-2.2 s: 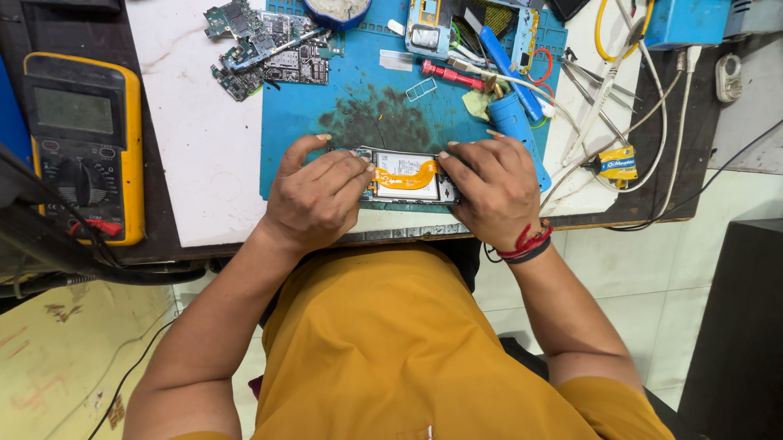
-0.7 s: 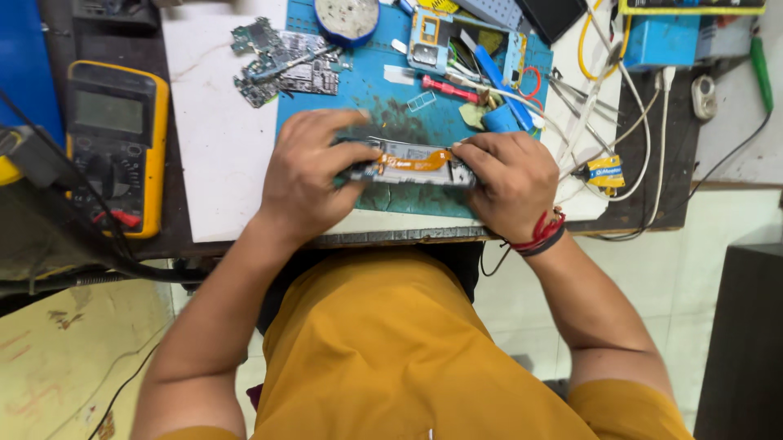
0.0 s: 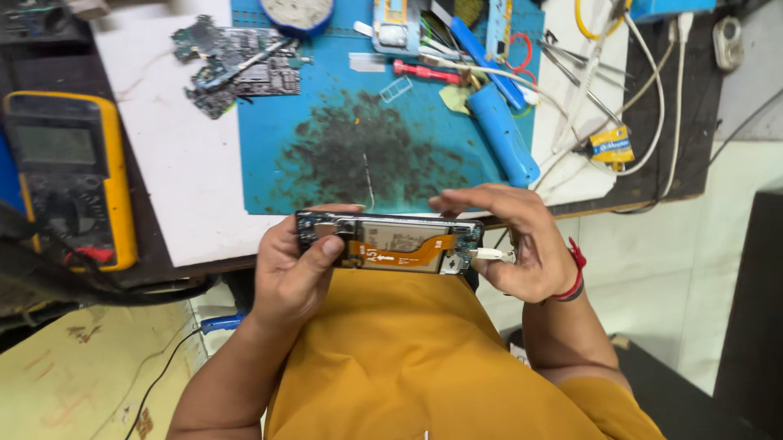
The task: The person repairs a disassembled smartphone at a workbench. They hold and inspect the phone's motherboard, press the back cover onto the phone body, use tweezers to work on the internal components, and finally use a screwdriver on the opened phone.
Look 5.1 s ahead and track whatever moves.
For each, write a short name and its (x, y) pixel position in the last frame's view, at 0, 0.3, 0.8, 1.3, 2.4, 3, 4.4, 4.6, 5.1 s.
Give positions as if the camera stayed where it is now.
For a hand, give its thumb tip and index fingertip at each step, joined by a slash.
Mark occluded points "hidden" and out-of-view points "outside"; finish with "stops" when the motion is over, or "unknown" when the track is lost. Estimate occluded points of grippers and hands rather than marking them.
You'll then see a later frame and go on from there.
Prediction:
black smartphone with open back: (391, 243) (389, 248) (389, 255) (397, 251) (395, 262) (396, 259) (390, 278) (391, 250) (370, 205)
left hand: (334, 240)/(345, 211) (334, 249)/(342, 220) (338, 261)/(347, 233) (344, 249)/(352, 224) (376, 254)/(387, 210) (378, 241)/(375, 208) (367, 225)/(260, 103) (341, 208)/(237, 103) (501, 326)/(508, 213)
right hand: (485, 260)/(457, 195) (471, 256)/(461, 235) (467, 261)/(462, 244) (458, 247)/(452, 245) (423, 276)/(388, 236) (430, 259)/(381, 239) (412, 268)/(363, 249) (433, 236)/(373, 225) (426, 231)/(373, 211)

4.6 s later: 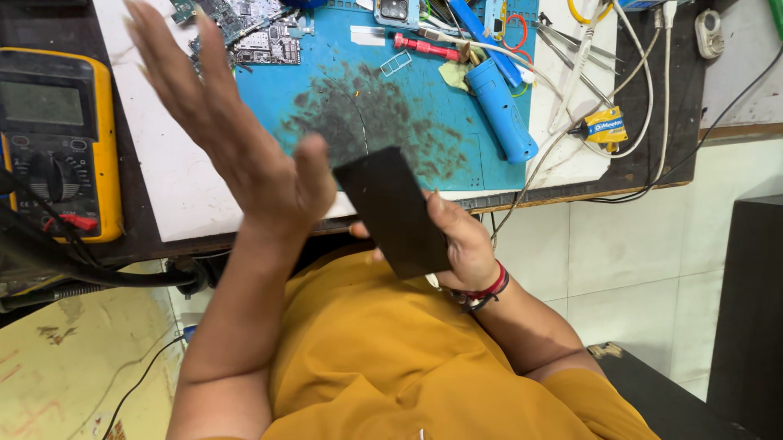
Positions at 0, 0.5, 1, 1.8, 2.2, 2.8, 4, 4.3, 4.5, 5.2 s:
black smartphone with open back: (393, 213) (372, 170) (393, 232) (390, 206) (393, 204) (341, 197) (412, 250) hidden hidden hidden
left hand: (345, 152)/(241, 35) (509, 283)/(515, 160) (343, 49)/outside (357, 184)/(370, 157) (353, 189)/(353, 143) (492, 284)/(527, 155) (355, 145)/(422, 118) unknown
right hand: (437, 194)/(374, 190) (429, 192)/(373, 180) (446, 211)/(379, 208) (438, 189)/(380, 190) (442, 179)/(377, 184) (420, 199)/(370, 190) (327, 275)/(271, 115) (349, 313)/(268, 136) (338, 308)/(263, 137) (344, 299)/(268, 127)

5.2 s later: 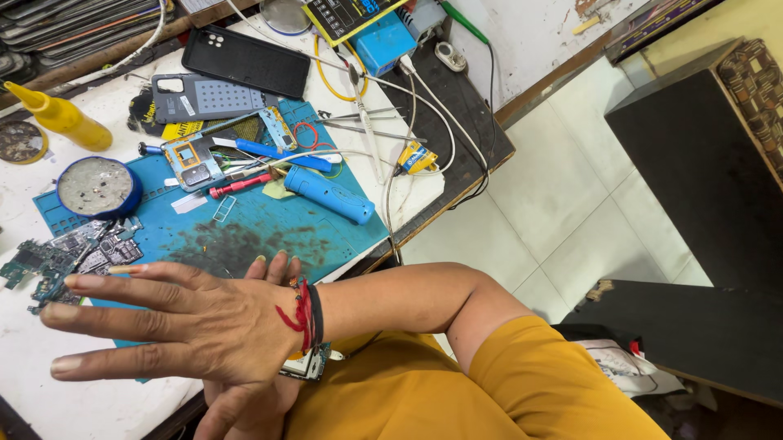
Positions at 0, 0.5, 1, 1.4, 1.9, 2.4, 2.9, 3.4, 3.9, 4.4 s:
black smartphone with open back: hidden hidden hidden hidden hidden hidden (289, 365) (231, 347) (256, 343) (222, 335)
right hand: outside/(75, 362) outside/(71, 335) (143, 370)/(84, 261) (139, 402)/(84, 286) (130, 408)/(80, 292) (126, 403)/(83, 290) (120, 400)/(85, 304) (231, 352)/(214, 344) (255, 353)/(246, 346) (250, 377)/(230, 342)

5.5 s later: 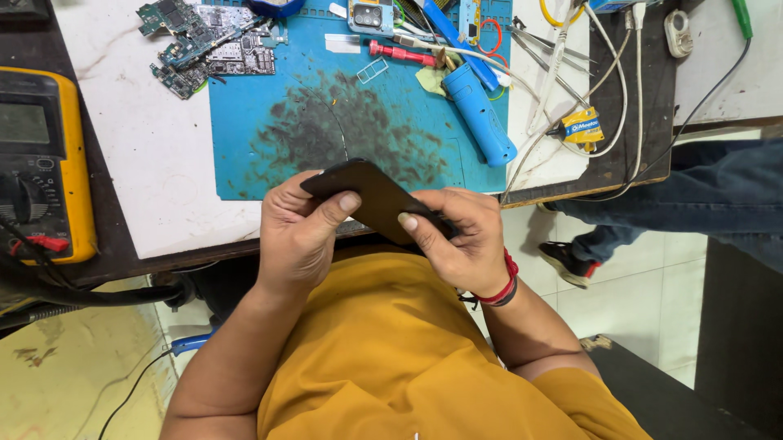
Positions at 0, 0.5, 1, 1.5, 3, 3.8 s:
black smartphone with open back: (379, 203) (308, 165) (315, 171) (319, 170) (342, 187) (348, 193)
white charging cable: (513, 178) (498, 177) (495, 180) (495, 182) (502, 164) (502, 164)
left hand: (352, 199)/(351, 178) (253, 165)/(252, 147) (258, 165)/(259, 151) (262, 162)/(266, 151) (302, 179)/(298, 164) (313, 184)/(310, 165)
right hand: (407, 216)/(409, 200) (402, 212)/(409, 193) (402, 215)/(406, 206) (404, 213)/(407, 204) (382, 224)/(378, 203) (381, 223)/(380, 209)

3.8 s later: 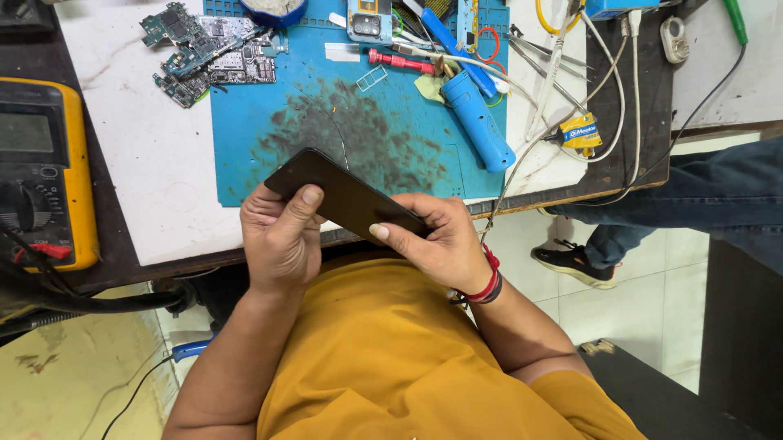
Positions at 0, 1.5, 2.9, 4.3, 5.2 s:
black smartphone with open back: (347, 199) (349, 149) (407, 263) (386, 221) (348, 33)
left hand: (313, 191)/(309, 172) (320, 143)/(318, 133) (368, 295)/(391, 279) (375, 226)/(380, 210) outside
right hand: (380, 229)/(379, 215) (381, 175)/(377, 171) (417, 261)/(435, 239) (415, 219)/(422, 206) (357, 1)/(365, 13)

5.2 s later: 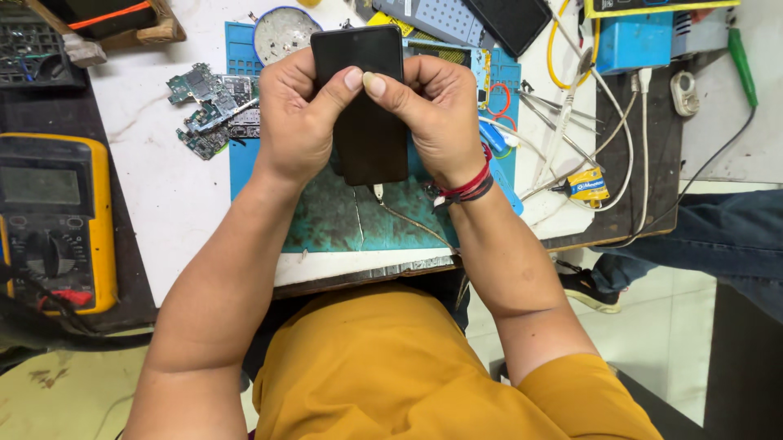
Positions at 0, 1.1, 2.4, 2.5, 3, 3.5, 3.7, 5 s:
black smartphone with open back: (365, 110) (357, 111) (358, 115) (363, 122) (355, 122) (366, 143) (384, 211) (371, 202)
left hand: (357, 73)/(365, 65) (347, 72)/(348, 66) (341, 78)/(346, 65) (346, 81)/(350, 70) (338, 83)/(340, 80) (324, 125)/(330, 118) (352, 202)/(357, 191) (340, 202)/(341, 190)
right hand: (375, 83)/(381, 91) (367, 90)/(380, 101) (369, 95)/(380, 106) (372, 98)/(391, 115) (365, 102)/(374, 105) (395, 189)/(393, 168) (416, 232)/(415, 217) (388, 225)/(416, 188)

